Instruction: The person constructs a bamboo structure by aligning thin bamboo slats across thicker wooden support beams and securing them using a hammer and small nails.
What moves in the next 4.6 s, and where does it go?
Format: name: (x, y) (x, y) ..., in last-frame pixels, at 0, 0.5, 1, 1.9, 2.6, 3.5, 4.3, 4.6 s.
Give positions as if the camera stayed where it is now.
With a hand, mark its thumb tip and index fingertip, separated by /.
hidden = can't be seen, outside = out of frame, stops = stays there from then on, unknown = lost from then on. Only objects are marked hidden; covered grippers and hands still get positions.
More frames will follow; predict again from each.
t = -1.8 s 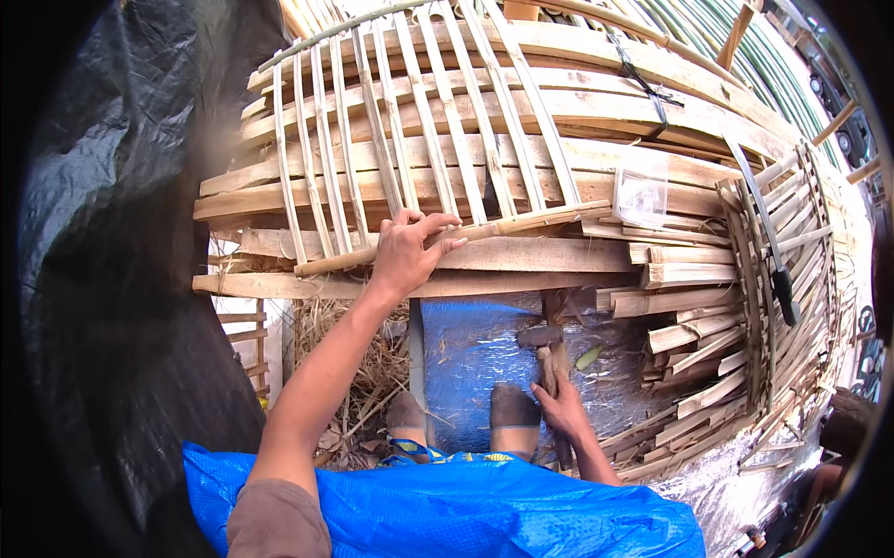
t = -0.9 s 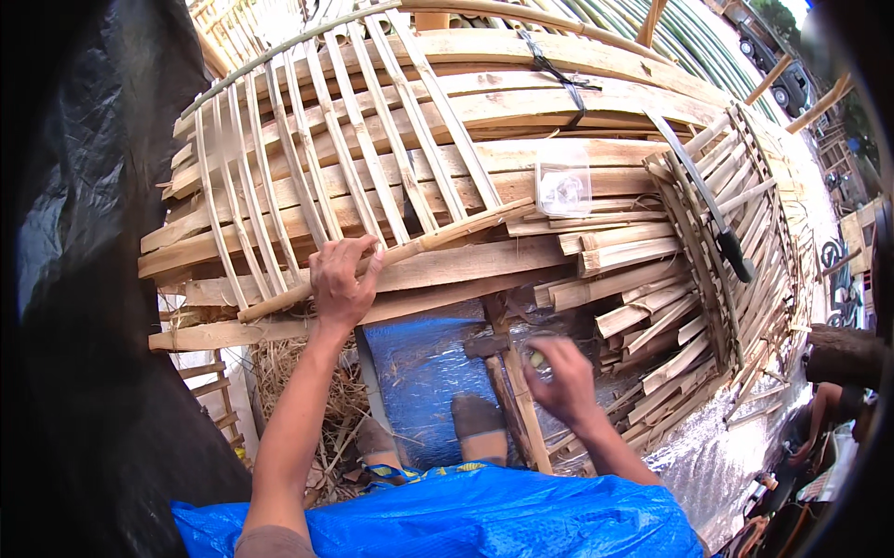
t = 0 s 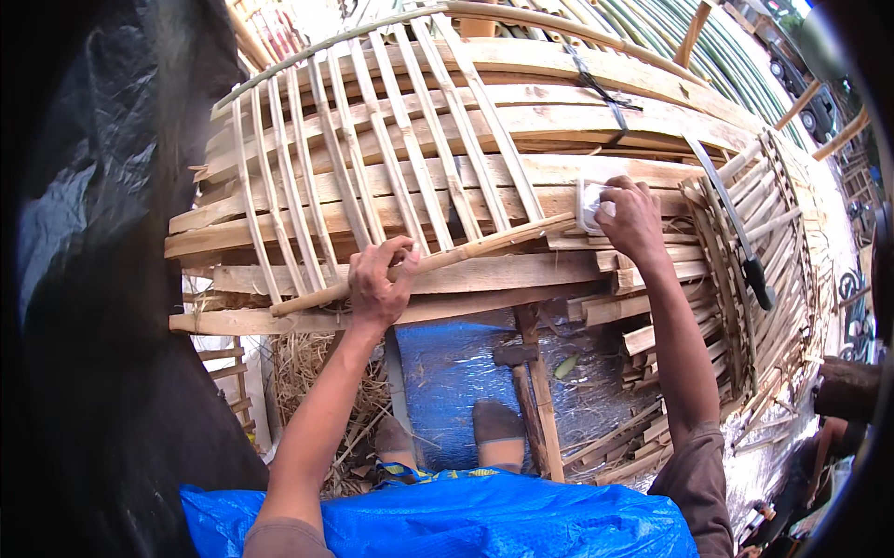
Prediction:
left hand: (415, 253)/(408, 244) (417, 257)/(409, 247) (414, 265)/(407, 249) (426, 278)/(421, 269) (406, 255)/(400, 253) (409, 256)/(403, 253) (431, 266)/(431, 256) (430, 263)/(431, 254)
right hand: (597, 212)/(599, 204) (605, 206)/(607, 201) (637, 203)/(644, 198) (417, 286)/(416, 283) (421, 306)/(424, 293) (431, 333)/(423, 298) (502, 391)/(498, 376) (504, 393)/(501, 380)

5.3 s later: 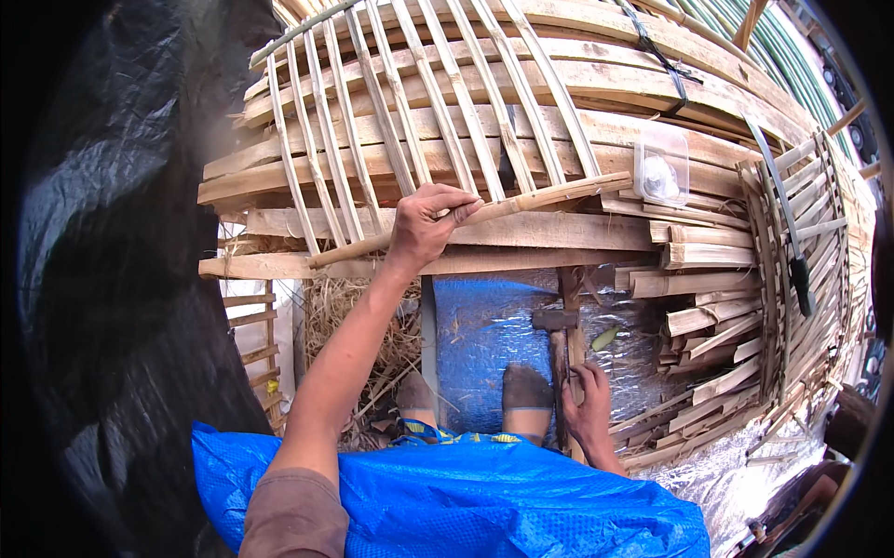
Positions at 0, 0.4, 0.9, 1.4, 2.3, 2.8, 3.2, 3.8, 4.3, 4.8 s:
hammer with wooden handle: (557, 349) (556, 350) (555, 346) (559, 341) (528, 345) (527, 346) (531, 339) (481, 256) (468, 258) (504, 251)
bamboo slat panel: (415, 109) (414, 110) (417, 113) (415, 116) (408, 122) (407, 123) (409, 125) stops
left hand: (477, 208)/(475, 200) (475, 210)/(477, 200) (474, 210)/(470, 200) (475, 215)/(477, 210) (476, 213)/(466, 190) (475, 211)/(473, 204) (478, 212)/(464, 189) (478, 216)/(461, 186) (479, 213)/(459, 182) (476, 213)/(466, 196)
right hand: (568, 386)/(576, 367) (554, 400)/(575, 374) (551, 396)/(572, 372) (558, 378)/(572, 364) (535, 370)/(543, 354) (540, 363)/(547, 352) (547, 359)/(555, 344) (508, 280)/(522, 257) (502, 278)/(516, 254) (524, 274)/(539, 259)

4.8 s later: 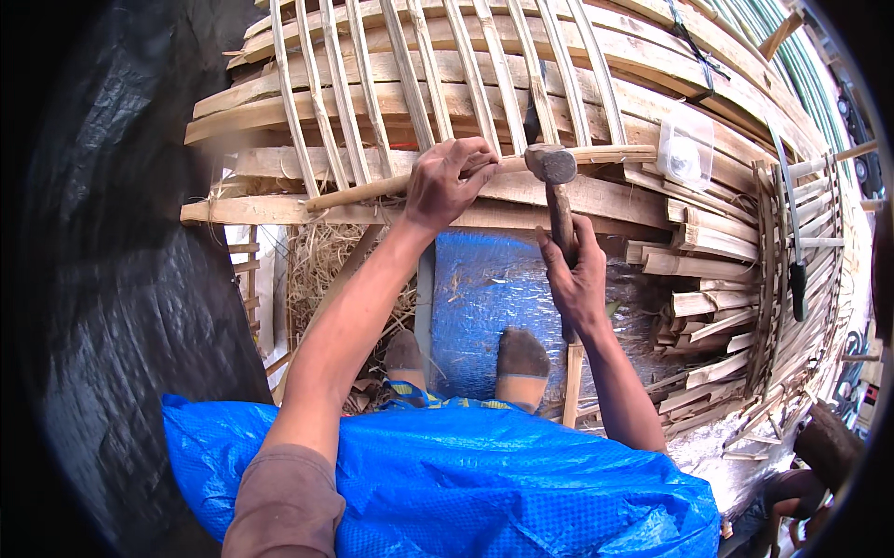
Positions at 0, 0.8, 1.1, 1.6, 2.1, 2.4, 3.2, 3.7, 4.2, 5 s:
hammer with wooden handle: (557, 201) (586, 109) (585, 115) (601, 52) (585, 48) (561, 55) (572, 70) (605, 61) (552, 21) (543, 51)
bamboo slat panel: (433, 73) (434, 51) (438, 52) (420, 36) (420, 32) (430, 26) (443, 8) (450, 4) (439, 4) outside
left hand: (492, 167)/(485, 147) (501, 140)/(493, 124) (492, 131)/(484, 119) (518, 65)/(505, 63) (511, 74)/(510, 73) (500, 78)/(513, 78) (493, 87)/(501, 92) (490, 87)/(498, 89) (487, 81)/(489, 87) (444, 55)/(451, 55)
right hand: (539, 236)/(555, 222) (569, 139)/(567, 140) (569, 149)/(566, 148) (588, 61)/(584, 63) (569, 65)/(576, 57) (551, 84)/(564, 60) (563, 102)/(571, 80) (585, 92)/(594, 95) (574, 53)/(574, 33) (574, 95)/(569, 66)

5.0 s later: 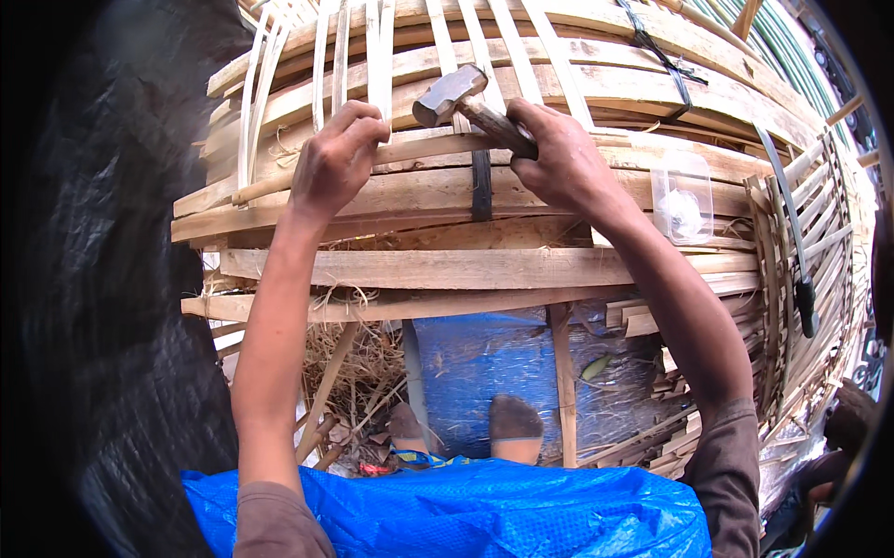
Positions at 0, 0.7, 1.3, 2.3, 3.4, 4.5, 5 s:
hammer with wooden handle: (479, 113) (528, 109) (550, 285) (539, 293) stops
left hand: (379, 139)/(383, 139) (358, 119)/(360, 119) (378, 124)/(394, 119) (399, 112)/(409, 110) (387, 90)/(400, 87) (403, 99)/(415, 98) (398, 101)/(415, 98)
right hand: (524, 154)/(514, 120) (543, 168)/(552, 140) (568, 324)/(578, 298) (544, 322)/(559, 291) (537, 38)/(557, 54) (548, 95)/(544, 82) (577, 99)/(573, 92)

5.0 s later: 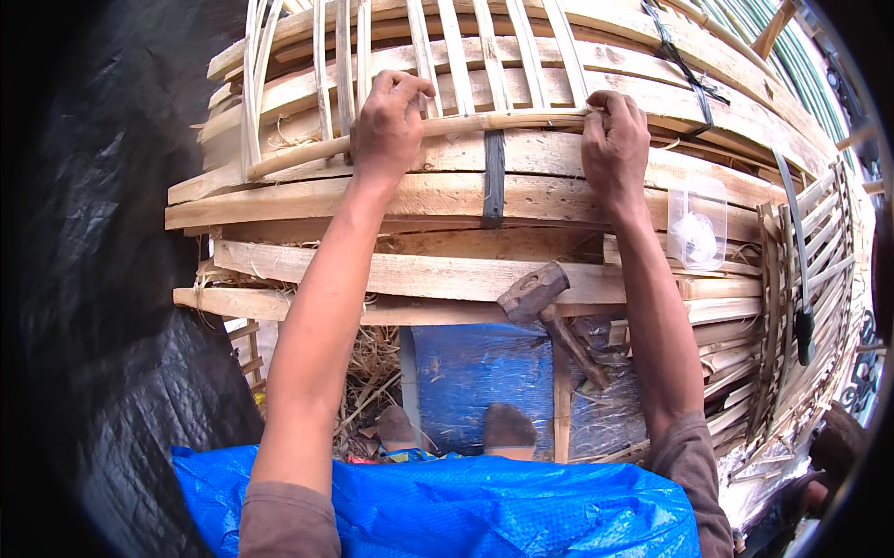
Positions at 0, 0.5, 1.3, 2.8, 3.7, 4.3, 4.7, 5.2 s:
hammer with wooden handle: (552, 318) (552, 318) (552, 318) (467, 116) (454, 111) (494, 92) (458, 119) (452, 130)
bamboo slat panel: (408, 45) (400, 42) (400, 42) (393, 38) (386, 55) (382, 68) stops
left hand: (408, 94)/(426, 93) (414, 85)/(419, 84) (435, 119)/(430, 118) (445, 119)/(422, 73) (446, 117)/(407, 52) (431, 112)/(420, 59) (400, 95)/(416, 68) (397, 97)/(417, 69)
right hand: (598, 107)/(594, 99) (576, 109)/(585, 97) (558, 256)/(567, 231) (492, 200)/(512, 185) (489, 206)/(505, 179) (510, 195)/(528, 160) (489, 214)/(501, 175) (480, 197)/(502, 205)

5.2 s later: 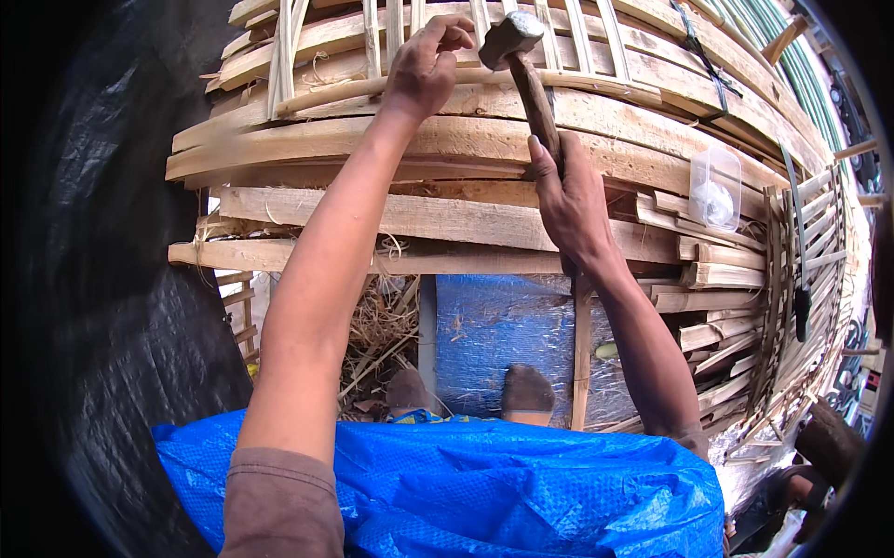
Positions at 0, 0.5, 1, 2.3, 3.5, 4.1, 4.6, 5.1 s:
hammer with wooden handle: (525, 78) (528, 70) (566, 59) (530, 62) (532, 60) (520, 72) (551, 78) (544, 65)
left hand: (448, 50)/(474, 26) (438, 52)/(461, 24) (439, 55)/(460, 25) (509, 79)/(470, 28) (494, 71)/(462, 40) (498, 75)/(467, 29) (514, 101)/(484, 42) (511, 98)/(480, 38)
right hand: (540, 145)/(555, 158) (534, 147)/(554, 149) (552, 134)/(569, 145) (544, 135)/(560, 140) (543, 122)/(559, 133) (541, 134)/(557, 137) (564, 149)/(577, 155) (559, 141)/(571, 144)

